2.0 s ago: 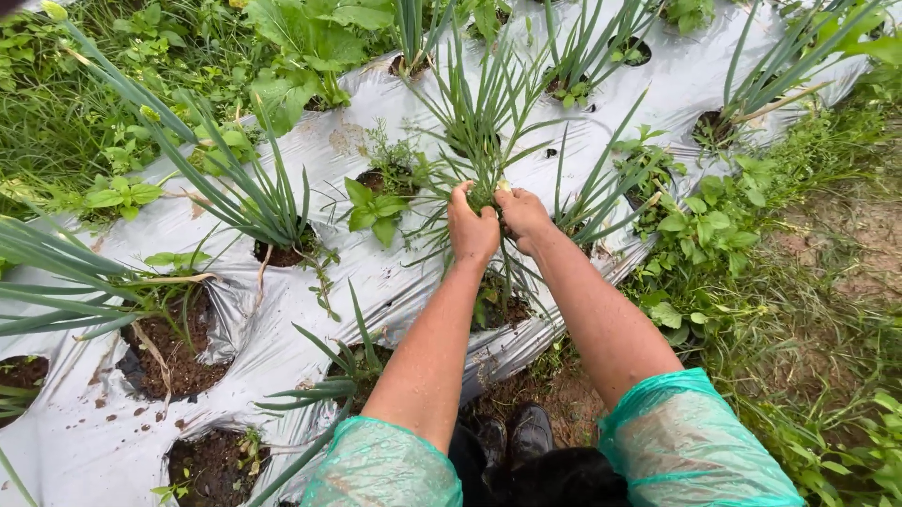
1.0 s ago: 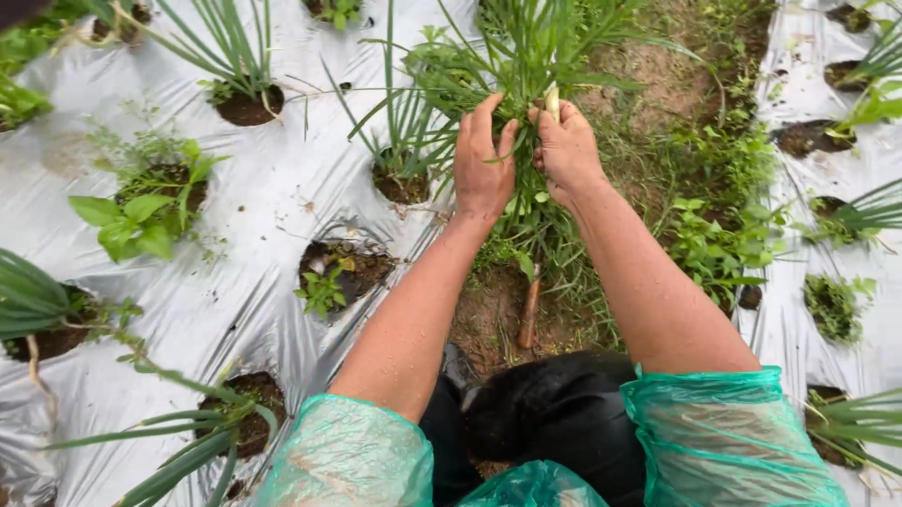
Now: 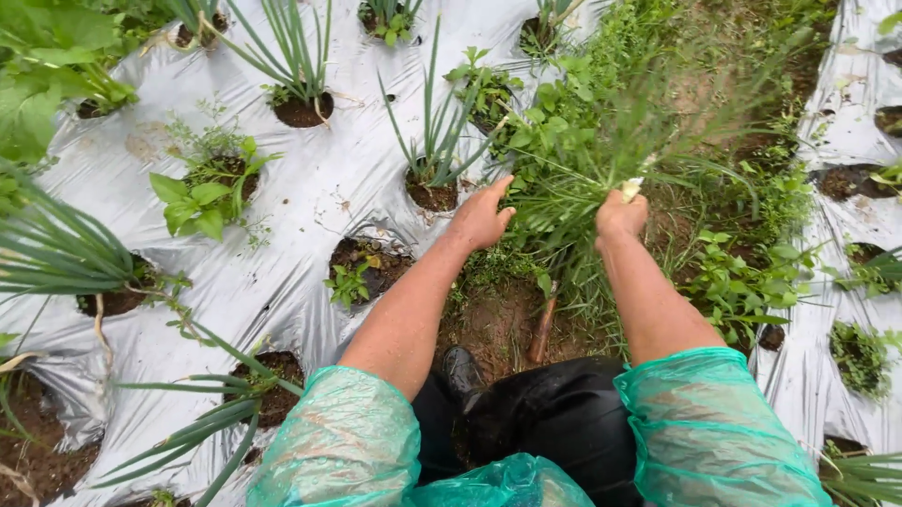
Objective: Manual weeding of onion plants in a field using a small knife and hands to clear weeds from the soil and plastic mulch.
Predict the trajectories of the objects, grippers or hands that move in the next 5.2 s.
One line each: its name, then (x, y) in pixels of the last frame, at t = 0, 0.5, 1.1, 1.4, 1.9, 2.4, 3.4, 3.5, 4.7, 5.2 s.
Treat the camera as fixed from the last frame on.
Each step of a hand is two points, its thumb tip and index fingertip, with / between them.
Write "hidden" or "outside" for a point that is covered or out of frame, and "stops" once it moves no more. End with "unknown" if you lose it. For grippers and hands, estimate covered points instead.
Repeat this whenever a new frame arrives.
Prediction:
small knife with pale handle: (633, 184) (607, 188) (629, 194) (614, 194) (587, 134) (348, 134) (269, 179) (266, 177) (252, 170) (248, 172)
clump of long grass: (609, 169) (581, 179) (597, 181) (585, 180) (563, 218) stops
bunch of small leafy weeds: (209, 177) (209, 177) (209, 177) (209, 177) (209, 177) (209, 177) (186, 166) stops
left hand: (511, 212)/(510, 179) (547, 215)/(554, 185) (537, 214)/(542, 185) (533, 215)/(536, 186) (503, 185)/(506, 165) (340, 161)/(342, 164) (237, 191)/(217, 166) stops
right hand: (612, 193)/(621, 200) (592, 197)/(594, 203) (605, 199)/(618, 205) (598, 191)/(606, 201) (575, 148)/(580, 158) (355, 155)/(358, 152) (280, 182)/(280, 173) (274, 178)/(270, 171) (260, 172)/(253, 172) (256, 174)/(251, 173)

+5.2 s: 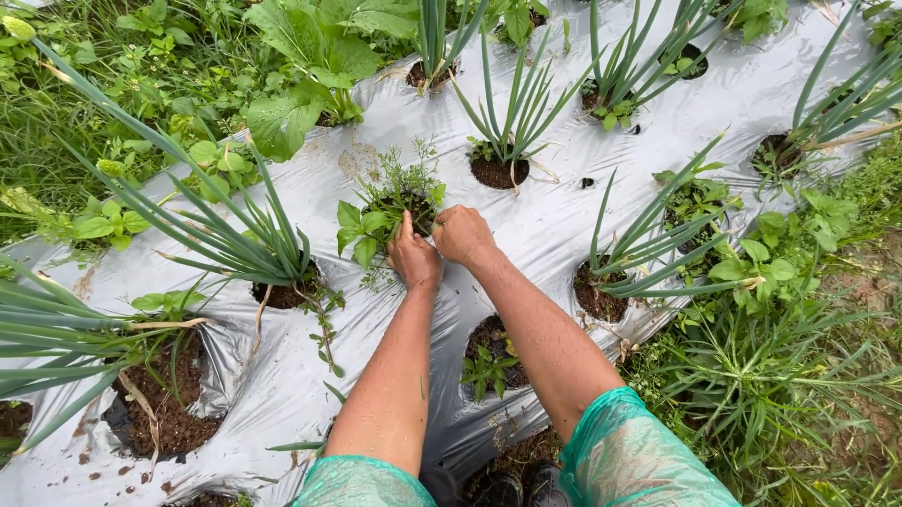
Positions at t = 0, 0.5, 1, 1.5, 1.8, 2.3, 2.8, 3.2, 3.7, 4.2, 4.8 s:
small knife with pale handle: (433, 223) (436, 228) (435, 228) (439, 227) (442, 231) (435, 222) (431, 226) (421, 238) (434, 240) (432, 250) (413, 257)
bunch of small leafy weeds: (389, 206) (389, 207) (385, 208) (392, 206) (389, 207) (338, 231) (367, 215) stops
left hand: (416, 239)/(408, 210) (419, 235)/(429, 215) (416, 229)/(415, 209) (417, 226)/(423, 208) (426, 229)/(424, 213) (381, 242)/(347, 227) (393, 234)/(390, 233) (381, 234)/(377, 230) (389, 233)/(376, 233) stops
right hand: (439, 227)/(434, 223) (443, 233)/(436, 225) (441, 231)/(434, 226) (445, 233)/(437, 226) (449, 231)/(443, 224) (443, 226)/(440, 217) (436, 235)/(433, 225) (429, 239)/(426, 231) (437, 248)/(428, 235) (436, 259)/(421, 244) (421, 261)/(408, 256)

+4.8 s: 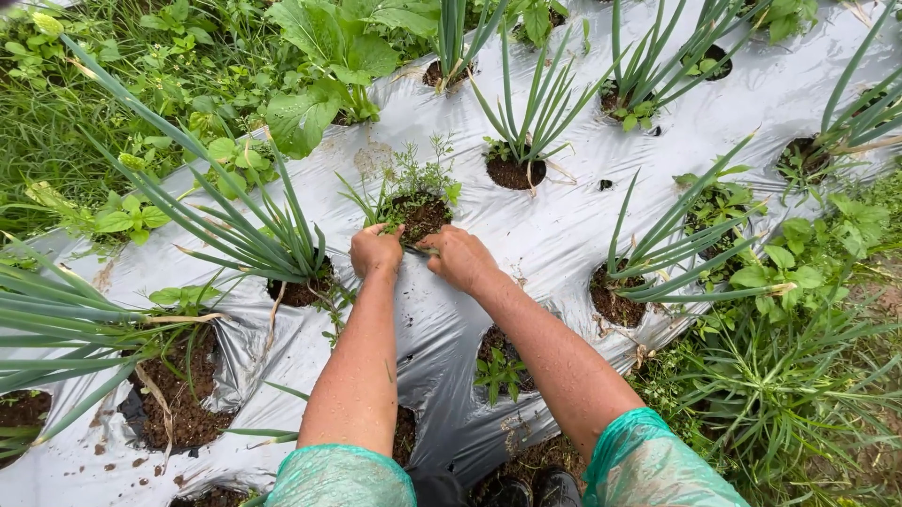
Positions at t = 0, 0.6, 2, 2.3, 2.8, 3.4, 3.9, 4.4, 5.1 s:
small knife with pale handle: (426, 252) (424, 251) (464, 215) (466, 218) (468, 221) (464, 221) (455, 224) (450, 227) (469, 217)
bunch of small leafy weeds: (378, 210) (380, 210) (412, 179) (425, 173) (430, 182) (421, 190) (416, 197) (405, 206) (414, 207)
left hand: (405, 230)/(394, 229) (400, 229)/(391, 229) (428, 205)/(409, 188) (434, 204)/(422, 182) (436, 205)/(427, 194) (433, 206)/(420, 213) (426, 219)/(418, 220) (415, 225)/(399, 219) (430, 222)/(406, 219)
right hand: (434, 256)/(421, 251) (430, 254)/(421, 249) (474, 231)/(473, 220) (474, 229)/(473, 220) (475, 231)/(473, 222) (469, 232)/(467, 221) (462, 232)/(458, 221) (458, 232)/(452, 224) (482, 233)/(477, 221)

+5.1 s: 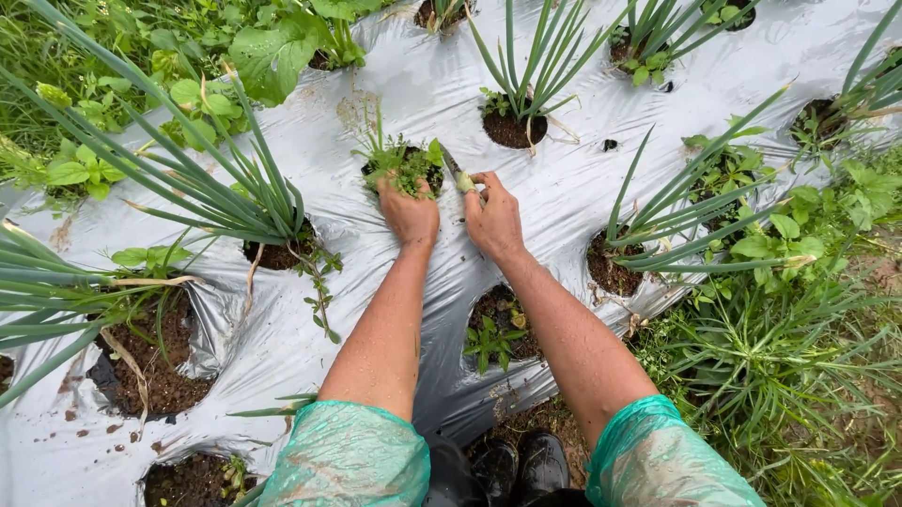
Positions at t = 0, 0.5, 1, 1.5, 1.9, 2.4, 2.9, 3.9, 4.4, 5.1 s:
small knife with pale handle: (459, 176) (451, 189) (442, 177) (431, 180) (425, 193) (446, 172) (500, 168) (613, 281) (766, 403) (876, 409)
bunch of small leafy weeds: (400, 163) (399, 157) (367, 173) (365, 162) (385, 169) (348, 182) (451, 164) (596, 234) (731, 328) (762, 313)
left hand: (417, 181)/(392, 177) (422, 174)/(400, 169) (392, 183)/(368, 188) (388, 190)/(375, 175) (394, 203)/(382, 182) (378, 201)/(359, 189) (458, 202)/(451, 170) (579, 273)/(578, 252) (711, 376)/(715, 350) (732, 355)/(734, 336)
right hand: (473, 194)/(468, 181) (460, 197)/(457, 187) (452, 185)/(448, 173) (441, 190)/(436, 178) (432, 197)/(427, 188) (458, 186)/(456, 173) (510, 188)/(509, 176) (620, 295)/(619, 282) (770, 413)/(775, 401) (873, 443)/(875, 421)

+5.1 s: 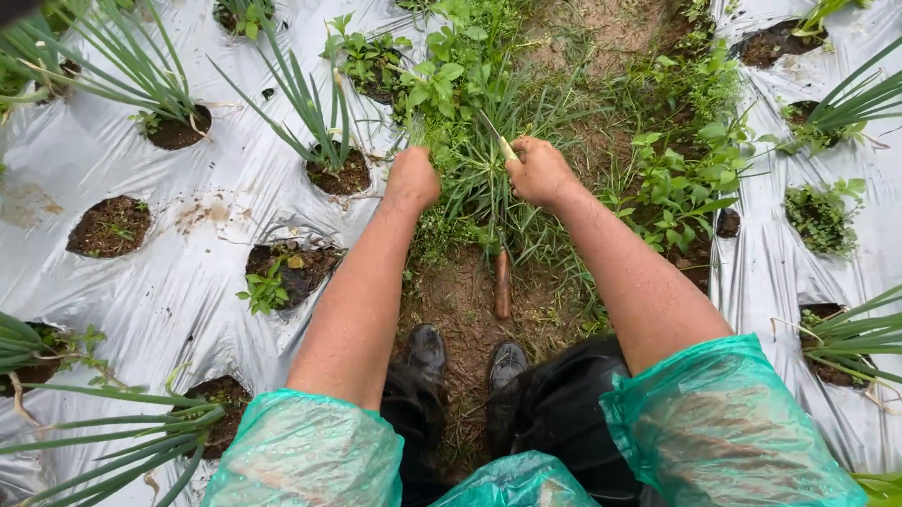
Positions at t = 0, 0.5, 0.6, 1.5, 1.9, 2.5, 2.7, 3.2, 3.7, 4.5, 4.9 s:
small knife with pale handle: (503, 144) (503, 164) (498, 158) (463, 176) (463, 166) (452, 133) (495, 120) (498, 212) (469, 177) (448, 170) (445, 169)
clump of long grass: (493, 169) (493, 169) (493, 169) (493, 169) (493, 169) (492, 141) (496, 149) (497, 159) stops
bunch of small leafy weeds: (430, 138) (456, 155) (451, 162) (468, 210) (468, 210) hidden hidden hidden hidden hidden hidden
hand hoe with wooden handle: (503, 251) (503, 251) (503, 251) (504, 253) (510, 244) (529, 246) (525, 255) (568, 198) (545, 211) (560, 167) (507, 213)
left hand: (431, 178)/(430, 165) (459, 183)/(459, 172) (472, 199)/(462, 171) (458, 195)/(452, 185) (457, 181)/(454, 180) (458, 148)/(453, 149) (507, 137)/(491, 140) (495, 227)/(483, 221) (463, 191)/(464, 193) (452, 184)/(448, 185) (451, 185)/(445, 183)
right hand: (513, 164)/(514, 151) (508, 174)/(510, 167) (500, 174)/(504, 171) (489, 246)/(505, 245) (504, 244)/(511, 247) (517, 245)/(533, 231) (516, 255)/(528, 240) (561, 188)/(570, 185) (543, 201)/(549, 198) (551, 156)/(561, 156) (505, 208)/(509, 197)

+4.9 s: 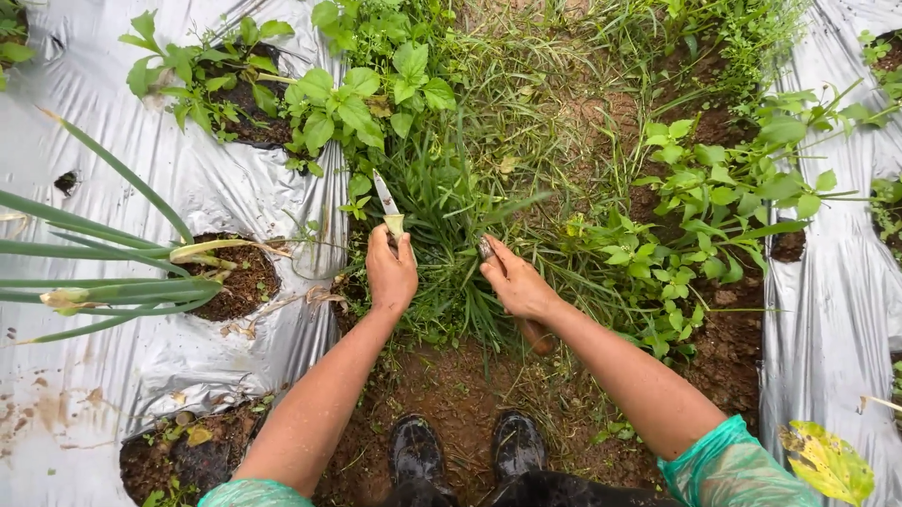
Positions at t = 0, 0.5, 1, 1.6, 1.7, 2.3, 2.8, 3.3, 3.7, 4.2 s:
small knife with pale handle: (392, 214) (406, 227) (419, 240) (413, 228) (412, 228) (405, 238) (441, 254) (406, 206) (406, 213) (402, 215)
clump of long grass: (448, 246) (444, 257) (460, 268) stops
hand hoe with wooden handle: (486, 251) (480, 274) (537, 179) (510, 228) (538, 198) (523, 223) (533, 294) (544, 166) (515, 173) (510, 183)
left hand: (404, 236)/(395, 232) (422, 227)/(427, 205) (424, 259)/(426, 257) (418, 247)/(417, 246) (419, 248)/(416, 247) (413, 255)/(409, 257) (446, 274)/(441, 275) (413, 229)/(407, 221) (413, 235)/(405, 228) (409, 237)/(402, 230)
right hand: (485, 271)/(487, 243) (482, 304)/(481, 262) (529, 197)/(544, 174) (511, 238)/(512, 220) (527, 217)/(536, 196) (518, 240)/(524, 220) (540, 308)/(539, 291) (535, 178)/(541, 162) (512, 185)/(516, 169) (507, 186)/(511, 178)

